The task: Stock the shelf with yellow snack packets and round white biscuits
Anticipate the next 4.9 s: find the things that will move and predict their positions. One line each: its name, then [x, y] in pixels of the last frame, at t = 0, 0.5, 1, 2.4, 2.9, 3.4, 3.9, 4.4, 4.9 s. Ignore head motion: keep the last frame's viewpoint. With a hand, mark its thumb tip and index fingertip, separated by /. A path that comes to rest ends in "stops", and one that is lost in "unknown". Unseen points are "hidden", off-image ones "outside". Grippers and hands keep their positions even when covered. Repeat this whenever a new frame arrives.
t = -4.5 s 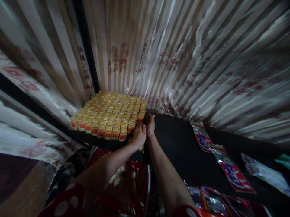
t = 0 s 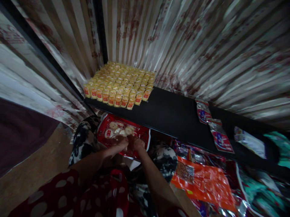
yellow snack packet with red label: hidden [124, 149] [124, 150] [155, 84] [154, 84] [151, 90] [150, 89] [146, 88] [149, 88]
right hand: [130, 145]/[132, 141] [131, 137]/[131, 134] [134, 129]/[135, 128] [147, 101]/[149, 96] [148, 102]/[149, 97] [147, 103]/[149, 98] [146, 103]/[148, 100] stops

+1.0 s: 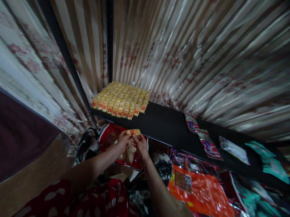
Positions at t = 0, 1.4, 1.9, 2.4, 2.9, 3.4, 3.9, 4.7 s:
yellow snack packet with red label: [133, 132] [149, 98] [149, 98] [147, 101] [146, 101] [143, 100] [145, 100] [149, 100]
left hand: [131, 135]/[130, 132] [145, 115]/[144, 112] [145, 115]/[144, 112] [145, 115]/[146, 112] [144, 115]/[145, 112] [144, 115]/[146, 112] [145, 115]/[145, 112] [146, 121]/[147, 115]
right hand: [134, 135]/[135, 135] [144, 112]/[146, 109] [145, 113]/[146, 109] [144, 114]/[146, 110] [144, 114]/[145, 112] [144, 113]/[145, 113] [145, 113]/[145, 112] [146, 115]/[148, 113]

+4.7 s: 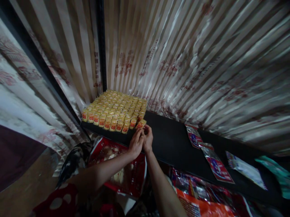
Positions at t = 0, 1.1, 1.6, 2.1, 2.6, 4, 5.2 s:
yellow snack packet with red label: [141, 116] [141, 118] [144, 125] [132, 128] stops
yellow snack packet with red label: [141, 125] [133, 124] [126, 127] stops
yellow snack packet with red label: hidden hidden [141, 116] [141, 116] [141, 116] [144, 115] [118, 128]
left hand: [142, 136]/[143, 129] [136, 137]/[136, 131] [135, 137]/[136, 132] [129, 139]/[131, 133] [131, 137]/[133, 130] [131, 140]/[133, 131] [115, 135]/[115, 128]
right hand: [142, 129]/[144, 126] [140, 121]/[143, 120] [143, 128]/[146, 127] [132, 133]/[134, 129] [133, 133]/[134, 132] [142, 116]/[147, 114] [118, 132]/[121, 130]

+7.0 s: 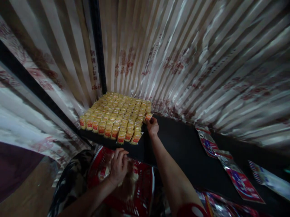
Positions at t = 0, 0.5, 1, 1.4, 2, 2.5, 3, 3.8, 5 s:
yellow snack packet with red label: [148, 118] [147, 139] [128, 142] [127, 140] [128, 139] [128, 136] [128, 139] stops
yellow snack packet with red label: hidden [146, 116] [146, 116] [146, 116] [146, 116] [146, 116] [146, 116] [147, 114] [108, 137]
left hand: [124, 156]/[128, 155] [124, 159]/[129, 156] [122, 151]/[126, 145] [124, 150]/[127, 144] [126, 146]/[127, 141] [126, 143]/[126, 139] [129, 149]/[133, 146] [141, 157]/[149, 154] [105, 145]/[105, 140]
right hand: [147, 120]/[150, 119] [146, 143]/[150, 139] [127, 146]/[132, 142] [129, 146]/[130, 144] [140, 135]/[143, 128] [137, 132]/[140, 126] [145, 134]/[146, 128] [147, 118]/[148, 118] [110, 144]/[111, 142]

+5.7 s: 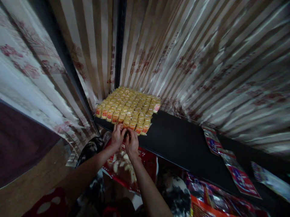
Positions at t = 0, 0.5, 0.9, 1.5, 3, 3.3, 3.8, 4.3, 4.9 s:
yellow snack packet with red label: [157, 108] [157, 108] [157, 108] [158, 108] [124, 132] [108, 123] [109, 117] [111, 115] [111, 115]
left hand: [124, 129]/[124, 127] [125, 128]/[124, 126] [132, 131]/[134, 130] [158, 140]/[162, 138] [118, 143]/[119, 138] [105, 131]/[106, 126] [101, 125]/[102, 118] [102, 124]/[104, 119] [105, 118]/[104, 115]
right hand: [129, 135]/[127, 129] [131, 135]/[129, 127] [144, 137]/[142, 131] [158, 110]/[160, 109] [122, 138]/[126, 136] [108, 127]/[111, 125] [103, 119]/[105, 118] [104, 123]/[103, 118] [107, 127]/[108, 118]

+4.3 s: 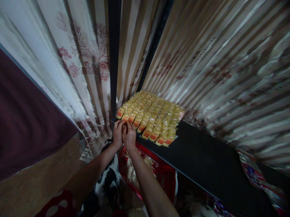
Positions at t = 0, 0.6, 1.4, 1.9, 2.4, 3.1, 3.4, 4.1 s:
yellow snack packet with red label: [181, 115] [181, 115] [181, 115] [181, 115] [181, 115] [183, 123] [186, 143] [137, 136]
left hand: [123, 126]/[125, 122] [125, 121]/[125, 118] [126, 121]/[126, 118] [138, 138]/[141, 136] [182, 156]/[187, 153] [181, 156]/[187, 155] [179, 160]/[184, 152] [132, 144]/[133, 136]
right hand: [126, 127]/[125, 121] [128, 131]/[129, 122] [129, 131]/[127, 122] [169, 152]/[167, 145] [184, 127]/[184, 124] [182, 125]/[183, 125] [185, 146]/[186, 147] [136, 142]/[137, 141]

